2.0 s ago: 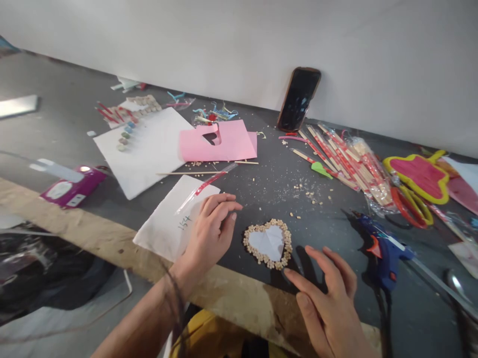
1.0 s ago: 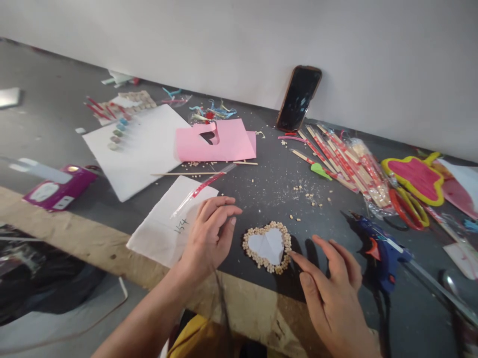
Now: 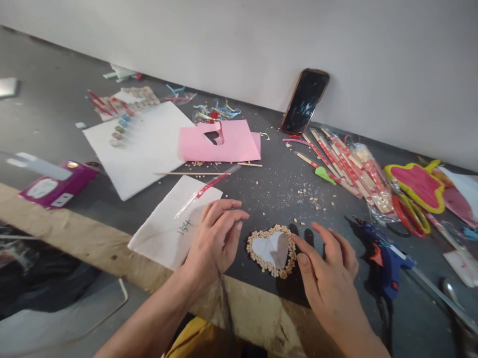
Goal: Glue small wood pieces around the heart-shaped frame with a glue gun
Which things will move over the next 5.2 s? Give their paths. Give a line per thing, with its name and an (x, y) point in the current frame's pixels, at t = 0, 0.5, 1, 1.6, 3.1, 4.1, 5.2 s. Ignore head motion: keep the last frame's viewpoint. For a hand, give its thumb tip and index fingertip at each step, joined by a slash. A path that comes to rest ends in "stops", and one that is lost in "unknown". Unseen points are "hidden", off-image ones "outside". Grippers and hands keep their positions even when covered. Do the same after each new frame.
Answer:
right hand: (304, 256)/(293, 238) (298, 249)/(287, 232) (294, 249)/(281, 232) (295, 251)/(282, 233) (305, 246)/(293, 234) (313, 268)/(299, 256) (309, 289)/(294, 276)

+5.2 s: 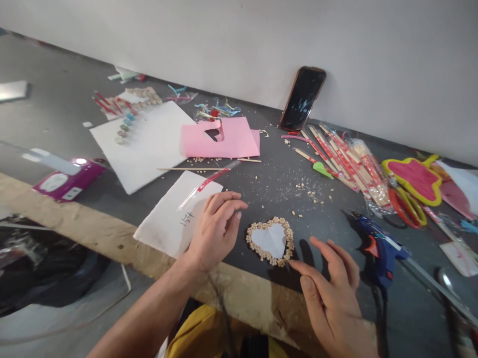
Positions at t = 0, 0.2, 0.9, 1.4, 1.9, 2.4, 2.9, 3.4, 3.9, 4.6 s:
left hand: (236, 211)/(246, 207) (235, 211)/(245, 207) (235, 212)/(246, 208) (235, 211)/(246, 207) (235, 212)/(245, 207) (234, 212)/(246, 208) (235, 212)/(246, 207) (237, 212)/(248, 208) (243, 215)/(252, 208) (255, 269)/(249, 220)
right hand: (305, 275)/(291, 264) (300, 280)/(287, 268) (281, 269)/(267, 256) (275, 263)/(259, 250) (267, 260)/(252, 245) (265, 253)/(252, 237) (267, 248)/(255, 231) (270, 247)/(258, 230) (317, 273)/(310, 250) (309, 262)/(305, 236)

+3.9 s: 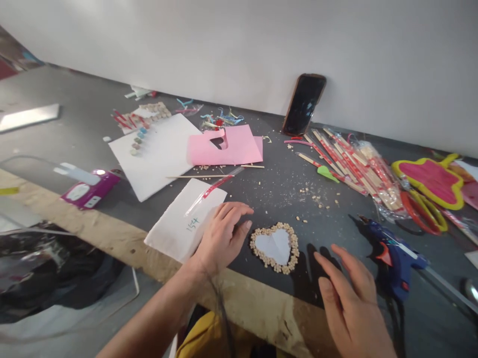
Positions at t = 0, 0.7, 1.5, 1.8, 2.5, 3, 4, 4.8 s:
left hand: (246, 221)/(254, 214) (259, 276)/(252, 225) (252, 248)/(248, 210) (292, 191)/(315, 167) (271, 182)/(265, 185) (317, 211)/(313, 200) (307, 212)/(307, 208) (261, 221)/(268, 216)
right hand: (324, 281)/(316, 257) (315, 270)/(310, 243) (315, 238)/(312, 207) (308, 196)/(291, 189) (345, 173)/(335, 188) (321, 176)/(311, 182) (330, 219)/(316, 212) (319, 244)/(310, 234)

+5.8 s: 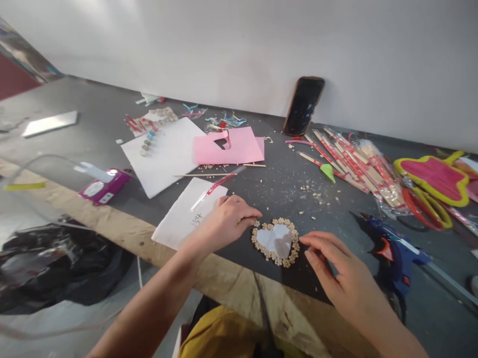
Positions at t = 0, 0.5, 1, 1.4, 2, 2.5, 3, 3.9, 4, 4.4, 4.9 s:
left hand: (253, 218)/(261, 218) (255, 217)/(257, 221) (255, 217)/(258, 222) (254, 218)/(257, 223) (255, 218)/(257, 224) (255, 219)/(258, 224) (242, 218)/(259, 221) (236, 223)/(264, 221) stops
right hand: (310, 251)/(301, 242) (308, 249)/(299, 241) (310, 248)/(300, 241) (315, 245)/(307, 239) (316, 246)/(307, 240) (314, 245)/(306, 240) (306, 249)/(296, 236) (275, 242)/(269, 233) stops

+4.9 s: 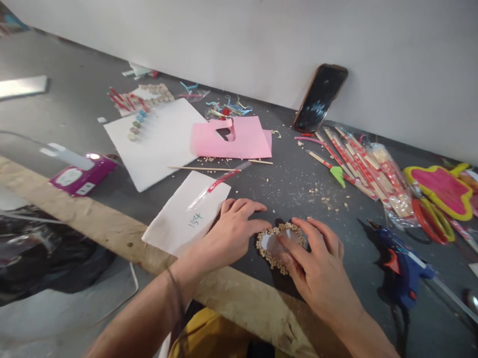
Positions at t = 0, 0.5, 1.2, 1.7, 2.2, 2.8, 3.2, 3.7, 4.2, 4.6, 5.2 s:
left hand: (243, 226)/(270, 228) (244, 226)/(268, 226) (252, 223)/(271, 222) (262, 269)/(258, 228) (238, 265)/(245, 250) (233, 264)/(245, 251) stops
right hand: (286, 251)/(279, 238) (278, 252)/(270, 234) (309, 245)/(298, 231) (285, 233)/(280, 221) (278, 230)/(274, 226) (280, 230)/(275, 230) (278, 233)/(273, 226) (273, 232)/(271, 230) (275, 233)/(270, 231) (274, 236)/(271, 227) (269, 232)/(261, 228)

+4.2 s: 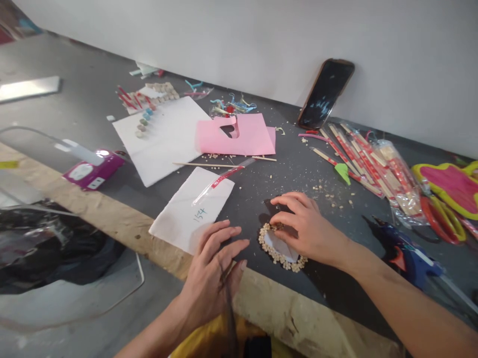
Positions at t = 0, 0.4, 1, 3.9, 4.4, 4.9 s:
left hand: (236, 256)/(248, 244) (236, 255)/(249, 245) (236, 255)/(249, 246) (266, 211)/(274, 205) (266, 204)/(280, 201) (254, 222)/(259, 227)
right hand: (278, 229)/(273, 226) (277, 232)/(274, 223) (272, 227)/(264, 224) (343, 327)/(339, 311) (375, 283)/(360, 277) (368, 291)/(363, 297)

